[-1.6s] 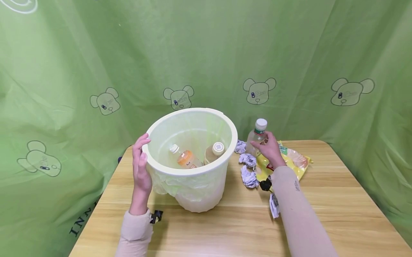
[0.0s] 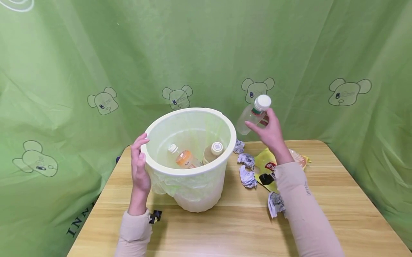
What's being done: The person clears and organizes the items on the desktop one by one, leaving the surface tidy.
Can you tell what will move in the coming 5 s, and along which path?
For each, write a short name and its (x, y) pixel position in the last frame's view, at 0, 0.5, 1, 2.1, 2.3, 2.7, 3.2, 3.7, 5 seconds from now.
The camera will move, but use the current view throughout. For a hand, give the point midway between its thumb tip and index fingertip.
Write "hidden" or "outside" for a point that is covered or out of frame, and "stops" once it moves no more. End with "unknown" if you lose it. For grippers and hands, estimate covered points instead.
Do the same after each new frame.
clear plastic bottle with white cap and green label: (252, 116) (249, 104) (243, 98) (215, 108) (209, 114) (202, 122) (192, 157) stops
right hand: (262, 115) (258, 103) (254, 99) (223, 113) (218, 118) (211, 123) (209, 126) (210, 125) (251, 125)

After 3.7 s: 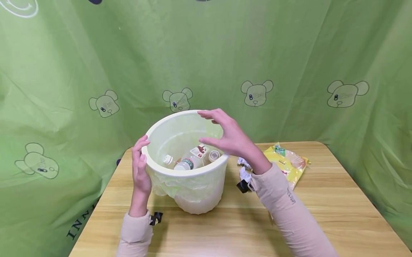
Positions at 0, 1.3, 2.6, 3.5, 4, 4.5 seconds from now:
right hand: (210, 127) (250, 127) (281, 195) (281, 199) (283, 197) (283, 194)

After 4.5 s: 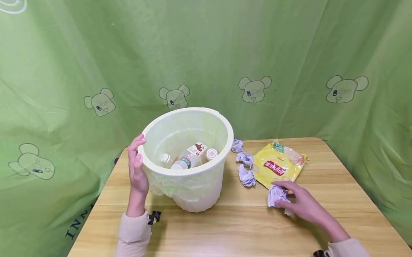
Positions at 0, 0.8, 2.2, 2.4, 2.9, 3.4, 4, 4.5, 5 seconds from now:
large crumpled paper ball: (277, 197) (276, 184) (267, 145) (264, 140) (255, 130) (245, 122) (229, 119) (210, 118) (197, 122)
right hand: (282, 191) (281, 177) (273, 141) (270, 136) (262, 127) (251, 119) (235, 115) (216, 115) (204, 120)

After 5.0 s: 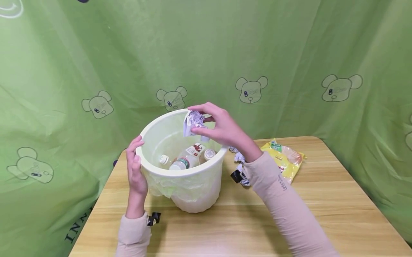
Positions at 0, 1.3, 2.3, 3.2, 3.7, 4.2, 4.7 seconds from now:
large crumpled paper ball: (194, 123) (184, 139) stops
right hand: (201, 120) (200, 123) (223, 118) (250, 146) (253, 166) (254, 175) (254, 176)

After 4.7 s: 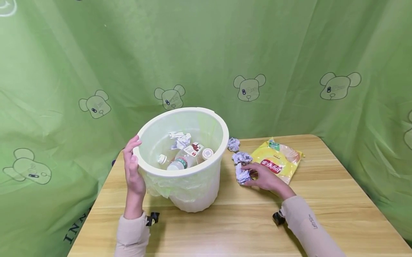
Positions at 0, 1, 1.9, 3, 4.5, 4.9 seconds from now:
crumpled white paper ball: (243, 174) (244, 170) (242, 155) (246, 128) (203, 118) (193, 117)
right hand: (253, 175) (254, 171) (257, 155) (260, 132) (218, 122) (208, 122)

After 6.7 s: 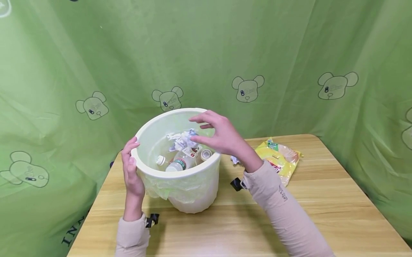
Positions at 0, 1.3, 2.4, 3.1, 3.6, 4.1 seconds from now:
right hand: (201, 130) (244, 112) (249, 148) (247, 156) stops

